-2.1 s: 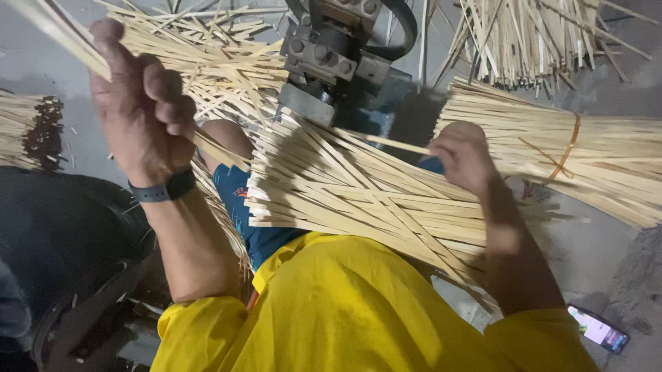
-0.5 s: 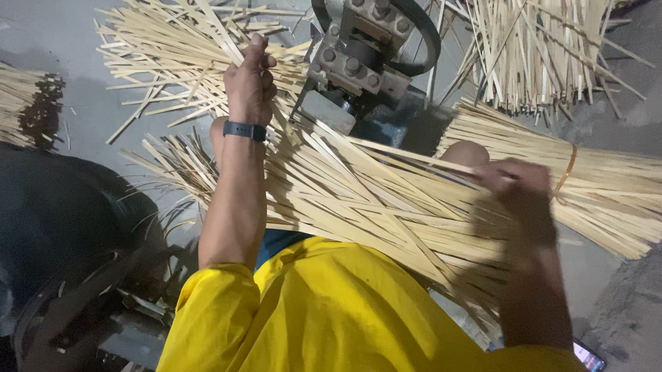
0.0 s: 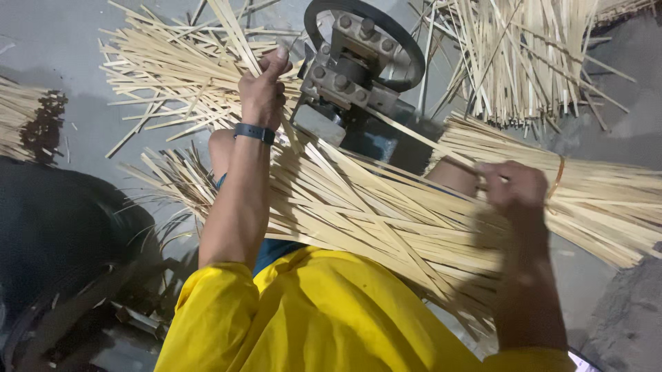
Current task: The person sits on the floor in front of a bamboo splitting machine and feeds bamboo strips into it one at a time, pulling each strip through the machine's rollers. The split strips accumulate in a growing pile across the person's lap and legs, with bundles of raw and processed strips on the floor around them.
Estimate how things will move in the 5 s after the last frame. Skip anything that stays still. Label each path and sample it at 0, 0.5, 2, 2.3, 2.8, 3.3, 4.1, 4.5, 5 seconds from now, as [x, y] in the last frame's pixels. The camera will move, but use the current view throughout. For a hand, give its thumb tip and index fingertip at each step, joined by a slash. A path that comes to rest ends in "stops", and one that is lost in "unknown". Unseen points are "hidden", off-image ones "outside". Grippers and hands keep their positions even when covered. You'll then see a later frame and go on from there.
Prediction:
handful of bamboo strips: [259, 74] [261, 69] [239, 60] [144, 5] [350, 84] [161, 80] [204, 78] [271, 71] [221, 59]
single bamboo strip: [434, 145] [387, 118] hidden hidden hidden hidden hidden hidden hidden
single bamboo strip: hidden hidden [292, 62] [244, 63] hidden hidden hidden hidden hidden
single bamboo strip: hidden hidden hidden hidden [507, 93] [460, 156] hidden hidden hidden
left hand: [282, 50]/[284, 55] [278, 42]/[286, 47] [248, 24]/[255, 38] outside/[188, 3] [384, 86]/[390, 72] [175, 44]/[196, 55] [221, 54]/[228, 63] [298, 56]/[297, 69] [234, 38]/[235, 42]
right hand: [476, 164]/[475, 168] [421, 153]/[426, 147] [418, 171]/[420, 164] [412, 148]/[411, 135] [516, 80]/[505, 79] [505, 169]/[518, 172] [429, 180]/[437, 187] [431, 188]/[428, 186] [432, 188]/[428, 185]

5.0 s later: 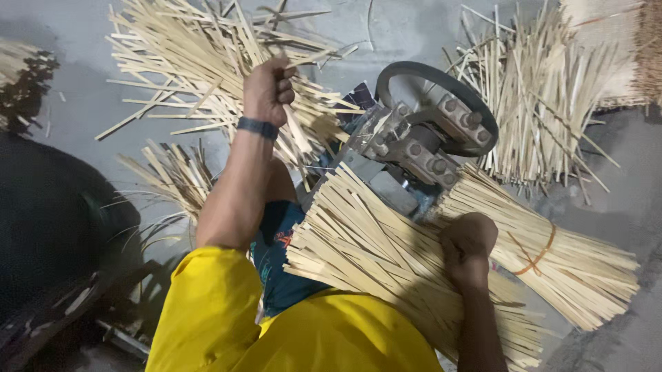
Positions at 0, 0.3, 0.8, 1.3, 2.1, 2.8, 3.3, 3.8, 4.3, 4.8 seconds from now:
handful of bamboo strips: [264, 72] [232, 61] [282, 120] [248, 133] [217, 126] [259, 113] [293, 99] [245, 14] [421, 111] [278, 94]
single bamboo strip: hidden hidden hidden hidden hidden [462, 212] [415, 170] [309, 95] hidden hidden
single bamboo strip: hidden hidden hidden hidden hidden hidden hidden hidden [473, 200] [449, 194]
left hand: [283, 55]/[283, 58] [259, 38]/[260, 46] [305, 140]/[297, 145] [273, 142]/[275, 143] [232, 106]/[237, 115] [280, 97]/[286, 97] [326, 85]/[326, 87] outside/[299, 15] [433, 135]/[436, 128] [317, 79]/[310, 84]
right hand: [446, 240]/[443, 236] [440, 238]/[450, 245] [438, 233]/[441, 237] [434, 228]/[435, 227] [439, 235]/[442, 231] [496, 240]/[494, 238] [460, 209]/[462, 207] [471, 204]/[474, 193] [507, 215]/[504, 216] [461, 208]/[466, 201]

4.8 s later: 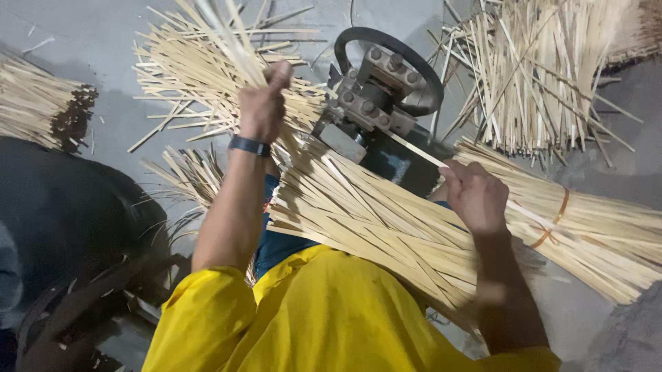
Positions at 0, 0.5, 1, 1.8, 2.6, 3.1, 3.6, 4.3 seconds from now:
handful of bamboo strips: [257, 83] [279, 72] [214, 63] [271, 82] [406, 128] [210, 56] [244, 101] [247, 95]
single bamboo strip: [434, 161] [323, 86] [279, 110] hidden hidden hidden hidden hidden
single bamboo strip: hidden hidden hidden hidden hidden [463, 177] [413, 153] hidden
left hand: [286, 64]/[285, 72] [298, 48]/[304, 55] [218, 35]/[236, 34] [299, 61]/[302, 66] [402, 142]/[396, 132] [242, 30]/[256, 40] [266, 81]/[277, 91] [270, 76]/[277, 86]
right hand: [447, 173]/[452, 166] [415, 196]/[418, 193] [468, 214]/[465, 213] [453, 173]/[453, 173] [426, 160]/[439, 135] [499, 186]/[513, 197] [438, 169]/[437, 171] [498, 203]/[498, 203]

